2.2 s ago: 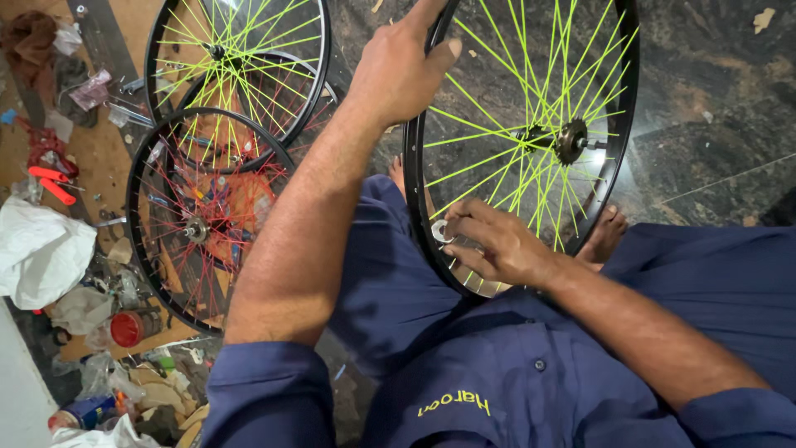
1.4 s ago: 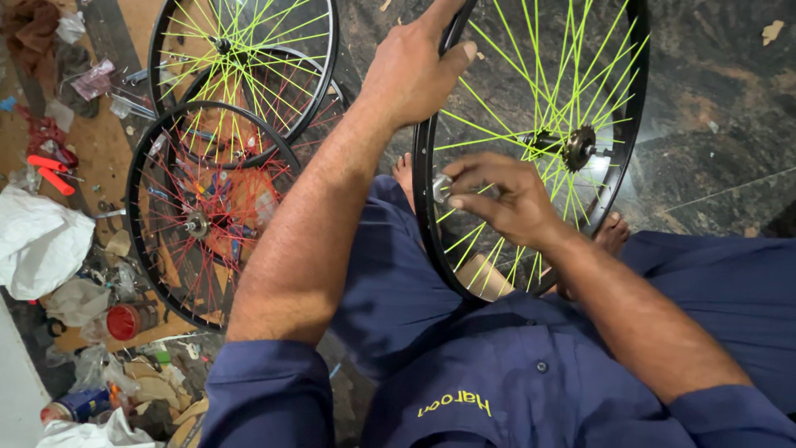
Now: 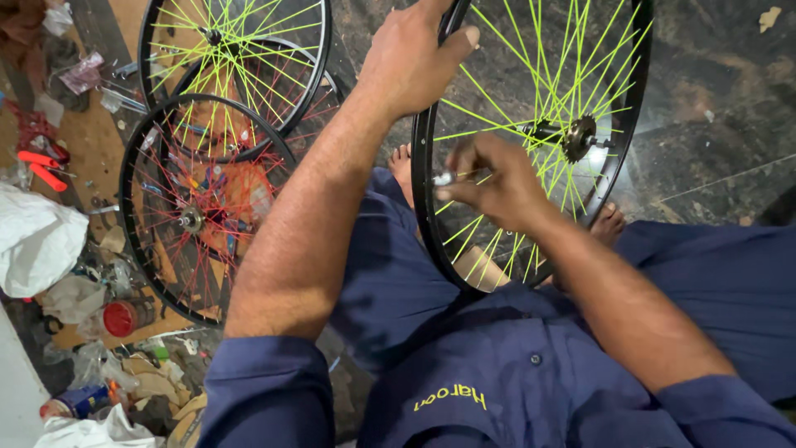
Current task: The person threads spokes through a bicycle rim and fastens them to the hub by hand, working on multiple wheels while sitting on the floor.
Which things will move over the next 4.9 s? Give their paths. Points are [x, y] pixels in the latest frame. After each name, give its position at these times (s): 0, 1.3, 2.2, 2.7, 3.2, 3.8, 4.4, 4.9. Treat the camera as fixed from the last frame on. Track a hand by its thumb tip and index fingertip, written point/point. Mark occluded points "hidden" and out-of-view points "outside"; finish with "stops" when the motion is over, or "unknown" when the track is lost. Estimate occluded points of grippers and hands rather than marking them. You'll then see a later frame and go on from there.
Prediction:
black wheel with neon green spokes and sprocket: [555, 136] [548, 135] [544, 124] [549, 112] [553, 98] [568, 154] stops
small round metal spoke wrench: [443, 179] [456, 242] [433, 167] [437, 152] [454, 160] [447, 206] stops
left hand: [470, 37]/outside [477, 14]/outside outside unknown
right hand: [436, 192]/[460, 169] [453, 254]/[449, 239] [445, 164]/[433, 156] [439, 166]/[432, 141] [435, 173]/[443, 146] [453, 220]/[447, 196] [441, 215]/[452, 187] [443, 219]/[443, 181]

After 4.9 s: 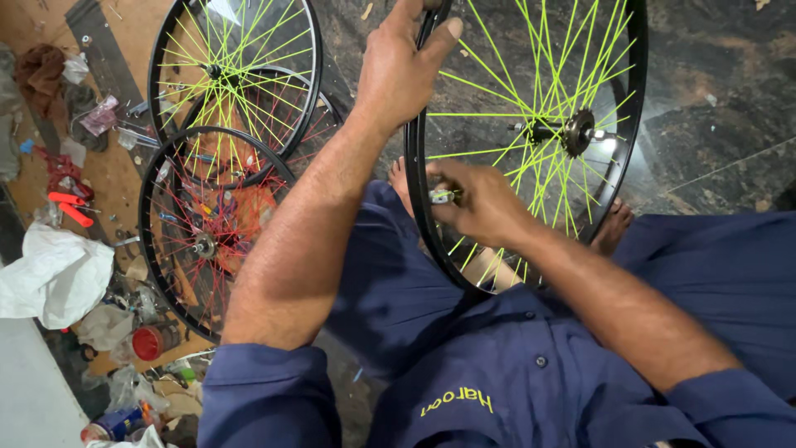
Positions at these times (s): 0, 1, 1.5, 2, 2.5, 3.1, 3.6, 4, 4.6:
small round metal spoke wrench: [440, 195] [436, 196] [444, 220] [440, 184] stops
left hand: [456, 27]/[434, 2] [452, 26]/[430, 2] [448, 32]/outside [458, 57]/[439, 18] [454, 57]/[433, 18] [454, 55]/[436, 15] [453, 55]/[433, 15] [454, 58]/[435, 21] [454, 59]/[434, 24]
right hand: [439, 212]/[434, 175] [445, 200]/[434, 190] [450, 236]/[450, 220] [446, 184]/[442, 174] [447, 203]/[441, 170] [442, 179]/[435, 171] [445, 208]/[442, 186] [449, 205]/[448, 189] [440, 211]/[432, 167]

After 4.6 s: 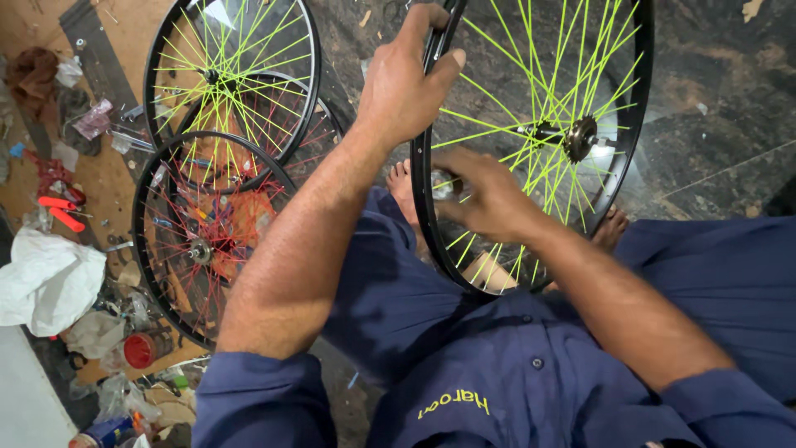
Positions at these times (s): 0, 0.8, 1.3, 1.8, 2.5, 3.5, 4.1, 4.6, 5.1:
black wheel with neon green spokes and sprocket: [555, 134] [551, 133] [537, 147] [559, 138] [555, 136] [554, 138] [554, 136] stops
small round metal spoke wrench: [444, 187] [437, 184] [434, 226] [456, 183] [442, 194] [436, 191] stops
left hand: [459, 57]/[439, 20] [453, 54]/[432, 15] [456, 34]/outside [449, 70]/[437, 5] [450, 71]/[437, 4] [451, 71]/[439, 3] [454, 69]/[442, 2] [454, 66]/[439, 3] [448, 66]/[434, 5]
right hand: [442, 210]/[434, 165] [448, 197]/[446, 183] [434, 242]/[430, 221] [456, 203]/[456, 184] [437, 209]/[433, 185] [440, 191]/[441, 189] [440, 206]/[438, 179] [439, 209]/[434, 172] [447, 205]/[443, 190]

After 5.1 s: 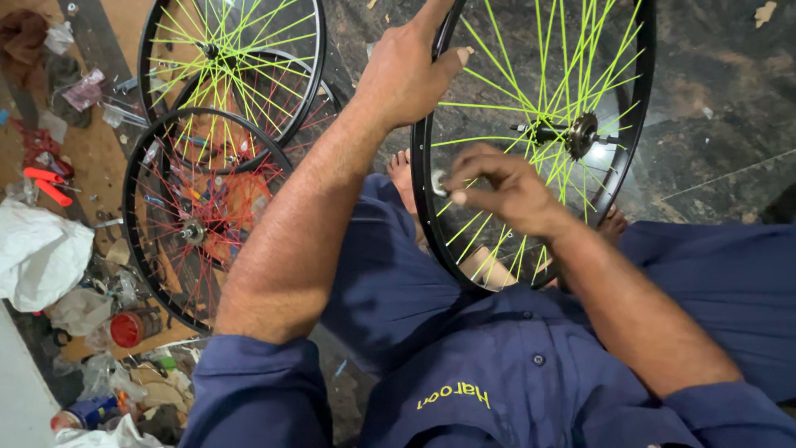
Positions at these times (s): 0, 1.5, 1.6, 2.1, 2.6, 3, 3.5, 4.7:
black wheel with neon green spokes and sprocket: [556, 133] [547, 134] [551, 132] [539, 134] stops
small round metal spoke wrench: [440, 183] [435, 184] [439, 184] [430, 204] [446, 168] [432, 180] stops
left hand: [460, 57]/outside [457, 54]/outside [457, 54]/outside [450, 24]/outside [440, 87]/[420, 8] [437, 83]/[417, 8] [440, 80]/[422, 3] [436, 75]/[420, 2]
right hand: [451, 199]/[448, 184] [450, 200]/[446, 186] [432, 199]/[434, 161] [436, 217]/[433, 198] [448, 187]/[449, 166] [438, 188]/[441, 179] [429, 192]/[440, 163] [435, 192]/[439, 182]

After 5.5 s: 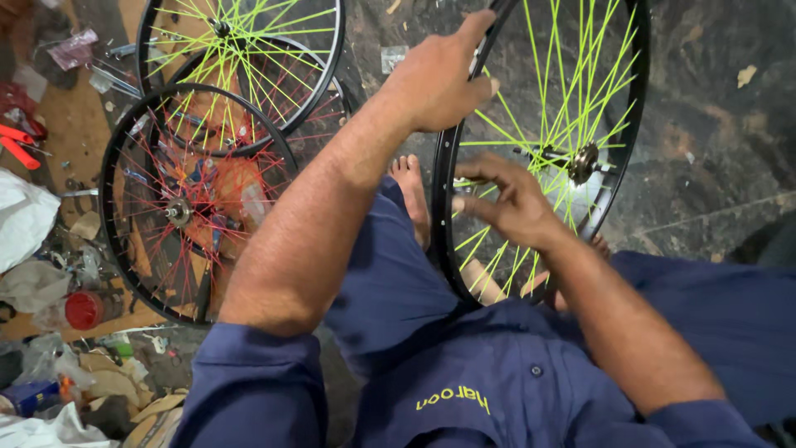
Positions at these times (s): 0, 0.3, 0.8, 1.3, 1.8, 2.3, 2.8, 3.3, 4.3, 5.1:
black wheel with neon green spokes and sprocket: [560, 161] [564, 159] [576, 160] [569, 163] [569, 161] [560, 156] [575, 142] [588, 155] [592, 157] [595, 154]
small round metal spoke wrench: [461, 184] [463, 183] [463, 187] [456, 193] [459, 199] [451, 204] [491, 186] [468, 198] stops
left hand: [490, 85]/[484, 8] [490, 86]/[482, 15] [490, 89]/[488, 15] [510, 39]/outside [492, 53]/outside [501, 33]/outside [482, 75]/[463, 33] [492, 89]/[476, 46] [500, 87]/[486, 41] [503, 81]/[495, 37]
right hand: [453, 206]/[449, 173] [458, 196]/[460, 167] [455, 201]/[467, 166] [459, 198]/[449, 191] [455, 229]/[447, 183] [453, 230]/[453, 197] [487, 206]/[498, 190] [471, 212]/[478, 202] [474, 219]/[476, 195] [460, 207]/[484, 193]

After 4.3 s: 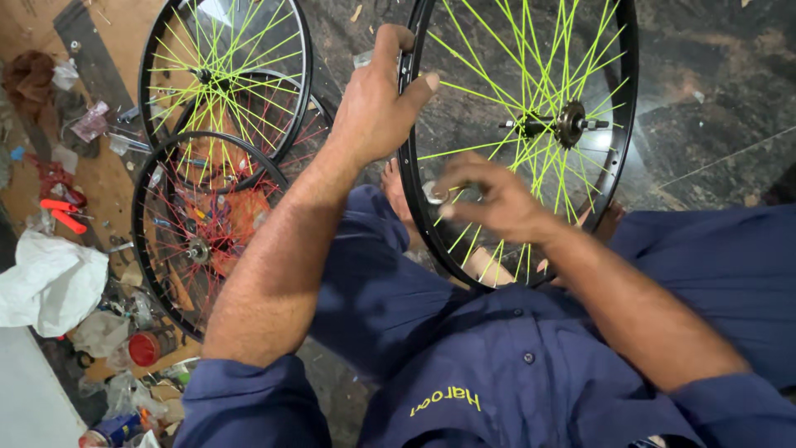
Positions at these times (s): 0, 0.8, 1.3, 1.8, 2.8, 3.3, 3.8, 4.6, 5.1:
black wheel with neon green spokes and sprocket: [544, 124] [543, 122] [544, 127] [537, 126] [529, 131] stops
small round metal spoke wrench: [434, 192] [434, 189] [433, 191] [428, 195] [432, 223] stops
left hand: [432, 80]/[405, 41] [431, 75]/[409, 35] [435, 82]/[410, 37] [425, 60]/[400, 13] [423, 39]/[401, 29] [422, 43]/[399, 31] [423, 36]/[405, 29] [426, 40]/[414, 25] [424, 38]/[412, 34]
right hand: [443, 215]/[435, 192] [430, 205]/[450, 185] [423, 209]/[418, 167] [431, 210]/[420, 188] [433, 233]/[425, 219] [440, 228]/[425, 218] [430, 234]/[416, 210] [436, 240]/[420, 207] [437, 246]/[420, 212]

